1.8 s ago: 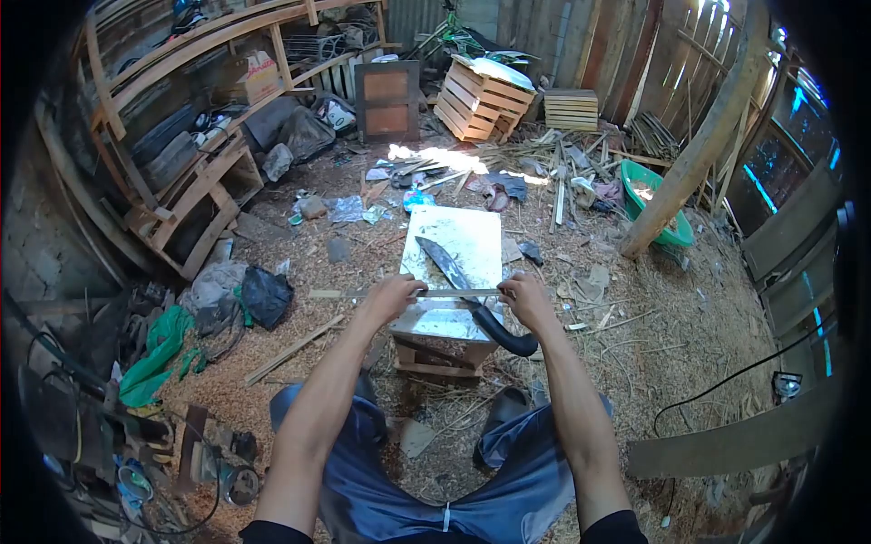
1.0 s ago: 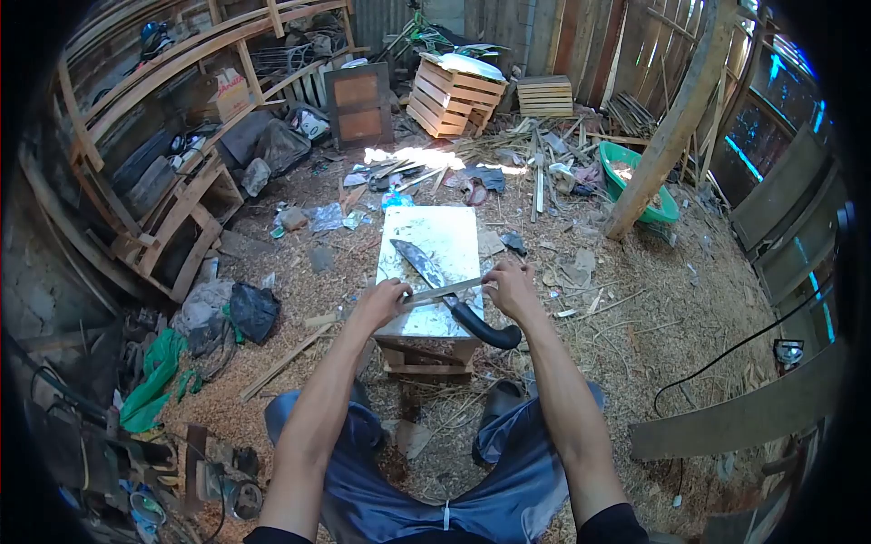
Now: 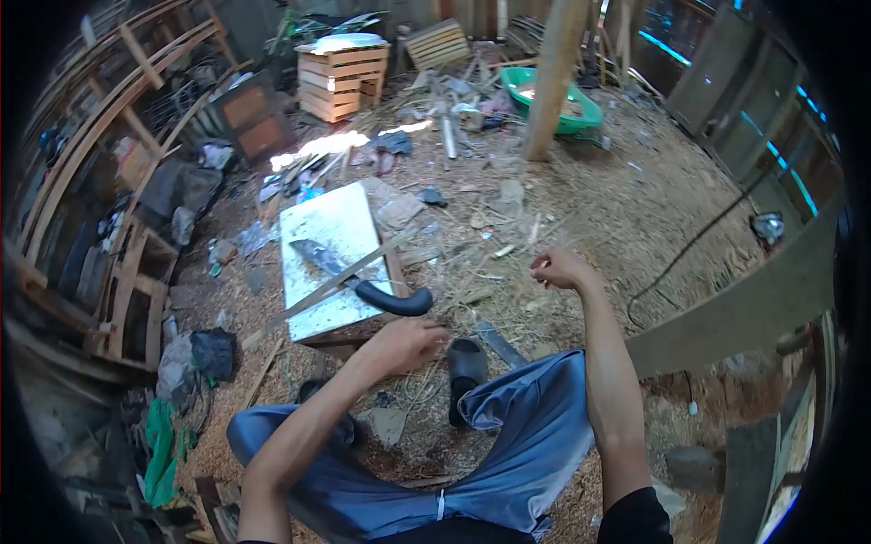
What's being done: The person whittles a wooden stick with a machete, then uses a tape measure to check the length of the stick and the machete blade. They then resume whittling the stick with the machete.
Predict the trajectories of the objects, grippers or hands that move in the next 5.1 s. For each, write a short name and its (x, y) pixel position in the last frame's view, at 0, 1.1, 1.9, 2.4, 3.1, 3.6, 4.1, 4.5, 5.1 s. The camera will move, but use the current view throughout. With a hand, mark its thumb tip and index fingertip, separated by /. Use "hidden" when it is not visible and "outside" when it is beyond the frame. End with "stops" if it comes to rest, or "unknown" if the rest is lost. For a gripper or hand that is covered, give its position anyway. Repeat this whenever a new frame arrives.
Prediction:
blue tape measure with yellow tape: hidden (277, 427) (254, 411) (258, 303) (324, 275) stops
left hand: (441, 349)/(447, 337) (275, 441)/(272, 435) (245, 408)/(247, 407) (210, 325)/(211, 324) (243, 342)/(241, 341) (244, 344)/(244, 344) (247, 341)/(247, 339) (245, 342)/(248, 340) (227, 327)/(231, 325)
right hand: (535, 275)/(538, 274) (300, 413)/(289, 402) (250, 422)/(257, 403) (256, 313)/(267, 293) (319, 278)/(331, 270) stops

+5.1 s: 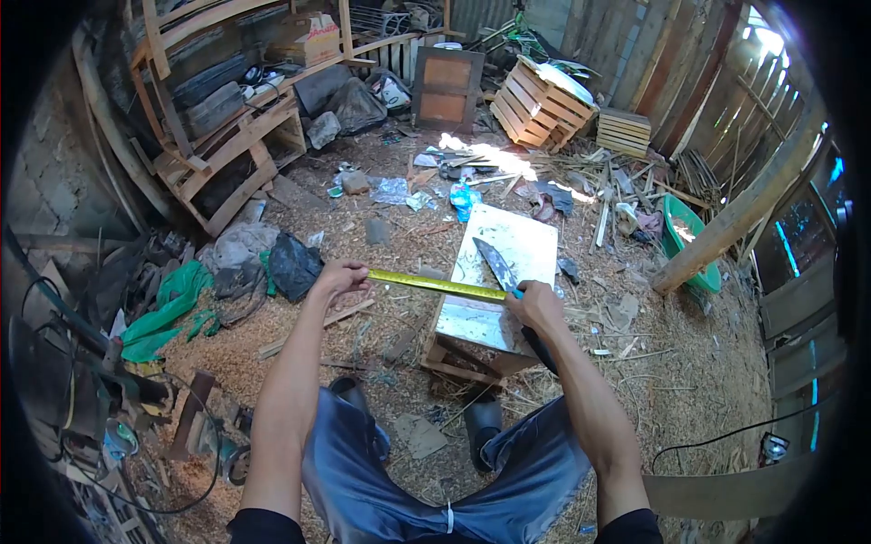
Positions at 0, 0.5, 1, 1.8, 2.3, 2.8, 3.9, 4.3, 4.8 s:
blue tape measure with yellow tape: (516, 294) (585, 307) (580, 309) (583, 311) stops
left hand: (365, 269)/(367, 268) (327, 261)/(332, 257) (324, 260)/(329, 254) (322, 257)/(325, 251) (321, 258)/(324, 251) (321, 256)/(324, 250) (323, 257)/(326, 250) (323, 259)/(325, 255) (328, 265)/(329, 260)
right hand: (511, 296)/(519, 294) (578, 306)/(583, 299) (572, 310)/(572, 296) (576, 313)/(571, 310) stops

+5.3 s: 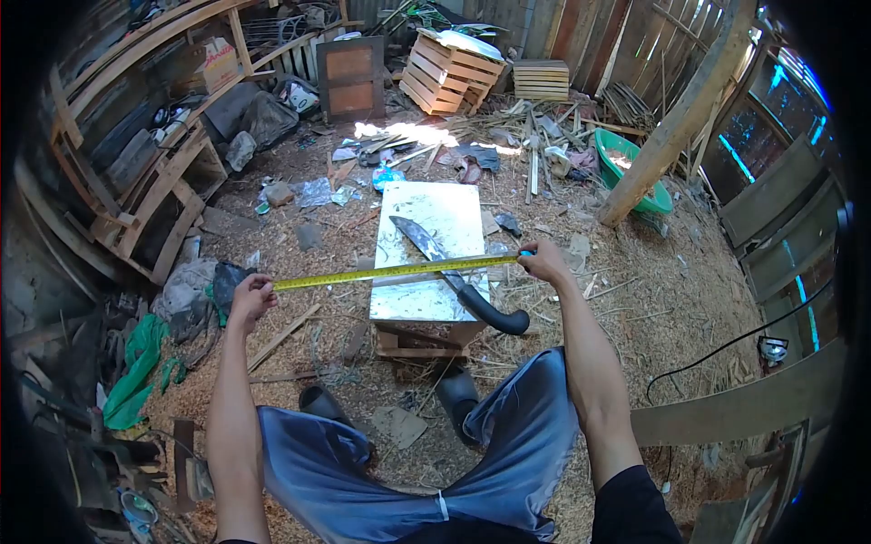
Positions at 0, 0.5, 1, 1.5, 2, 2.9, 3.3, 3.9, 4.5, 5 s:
blue tape measure with yellow tape: (527, 254) (515, 252) (503, 250) (499, 246) (494, 234) (361, 239) (243, 314) (281, 408) hidden hidden
left hand: (269, 283)/(270, 279) (283, 290)/(283, 288) (282, 291)/(282, 290) (283, 290)/(284, 288) (284, 274)/(286, 271) (343, 226)/(352, 225) (254, 308)/(255, 298) (280, 410)/(282, 402) (271, 279)/(271, 275) (392, 288)/(394, 273)
right hand: (522, 259)/(522, 252) (512, 256)/(512, 240) (503, 253)/(504, 242) (498, 249)/(499, 241) (493, 236)/(495, 226) (372, 259)/(371, 217) (271, 325)/(256, 289) (296, 412)/(288, 397) (414, 298)/(407, 271) (463, 310)/(470, 277)

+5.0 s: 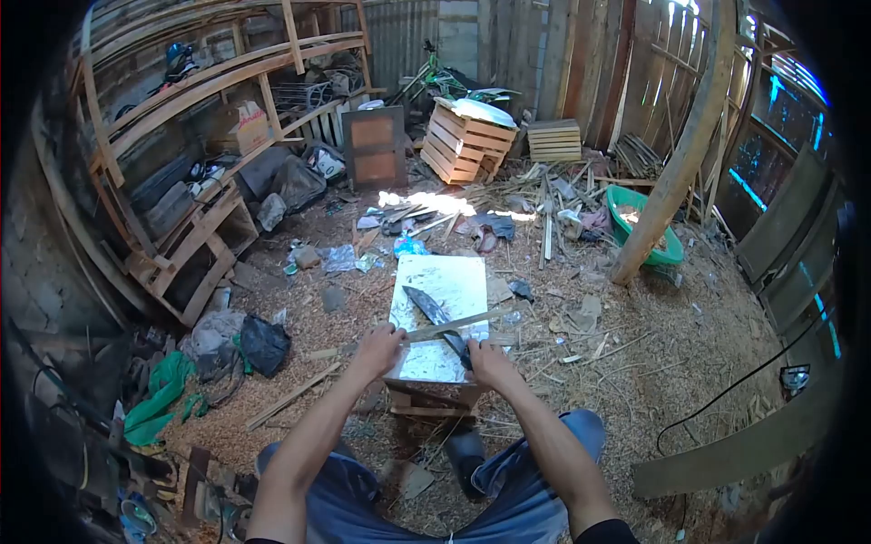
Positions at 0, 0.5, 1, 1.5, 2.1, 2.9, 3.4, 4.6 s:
thin flat wooden stick: (442, 328) (386, 325) (390, 365) (365, 364) (389, 377) (356, 387) (347, 388) (349, 395)
black-handled machete: (448, 330) (463, 321) (504, 309) (484, 366) (464, 365) (463, 376) (450, 376) (453, 358)
left hand: (400, 352)/(402, 338) (358, 347)/(357, 343) (362, 374)/(353, 368) (343, 375)/(334, 370) (389, 372)/(381, 381) (371, 393)/(375, 380) (361, 393)/(359, 386) (357, 398)/(357, 391)
right hand: (465, 373)/(473, 343) (477, 343)/(493, 335) (495, 337)/(508, 347) (489, 397)/(498, 395) (474, 405)/(484, 399) (465, 403)/(479, 414) (447, 398)/(457, 408) (446, 396)/(455, 403)

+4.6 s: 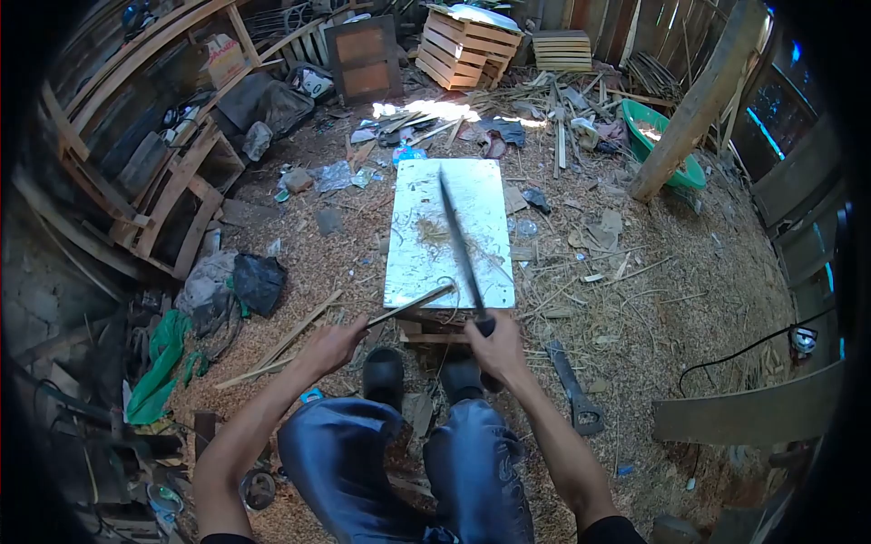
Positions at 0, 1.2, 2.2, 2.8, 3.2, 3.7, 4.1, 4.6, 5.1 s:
black-handled machete: (471, 279) (457, 294) (451, 281) (466, 272) (454, 272) (468, 274) (454, 279) (456, 282) (458, 275)

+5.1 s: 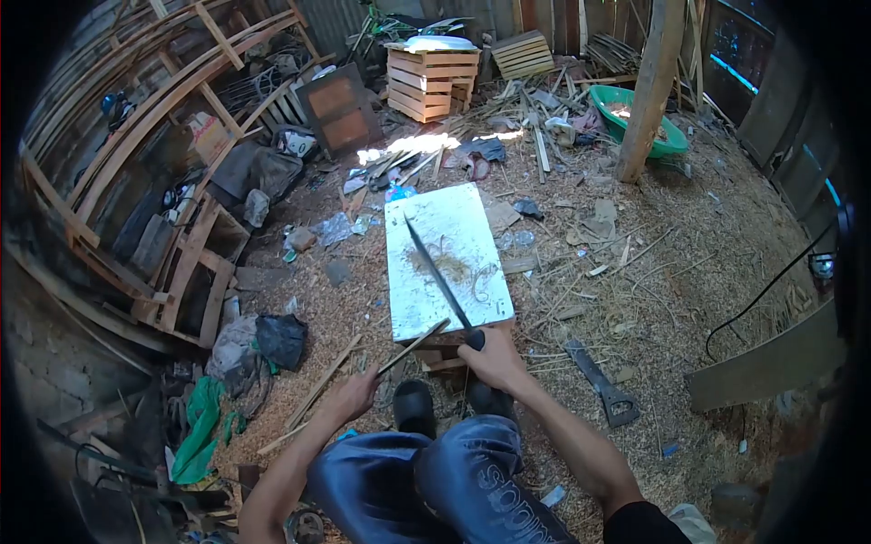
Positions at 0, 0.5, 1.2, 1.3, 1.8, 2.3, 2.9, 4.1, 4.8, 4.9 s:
black-handled machete: (449, 298) (448, 303) (448, 307) (447, 321) (450, 324) (446, 322) (447, 318) (439, 305) (445, 319) (448, 320)
right hand: (463, 347)/(474, 352) (460, 349)/(470, 352) (457, 350)/(464, 356) (459, 358)/(469, 362) (461, 365)/(470, 369) (457, 362)/(469, 359) (455, 360)/(467, 362) (459, 349)/(470, 344) stops

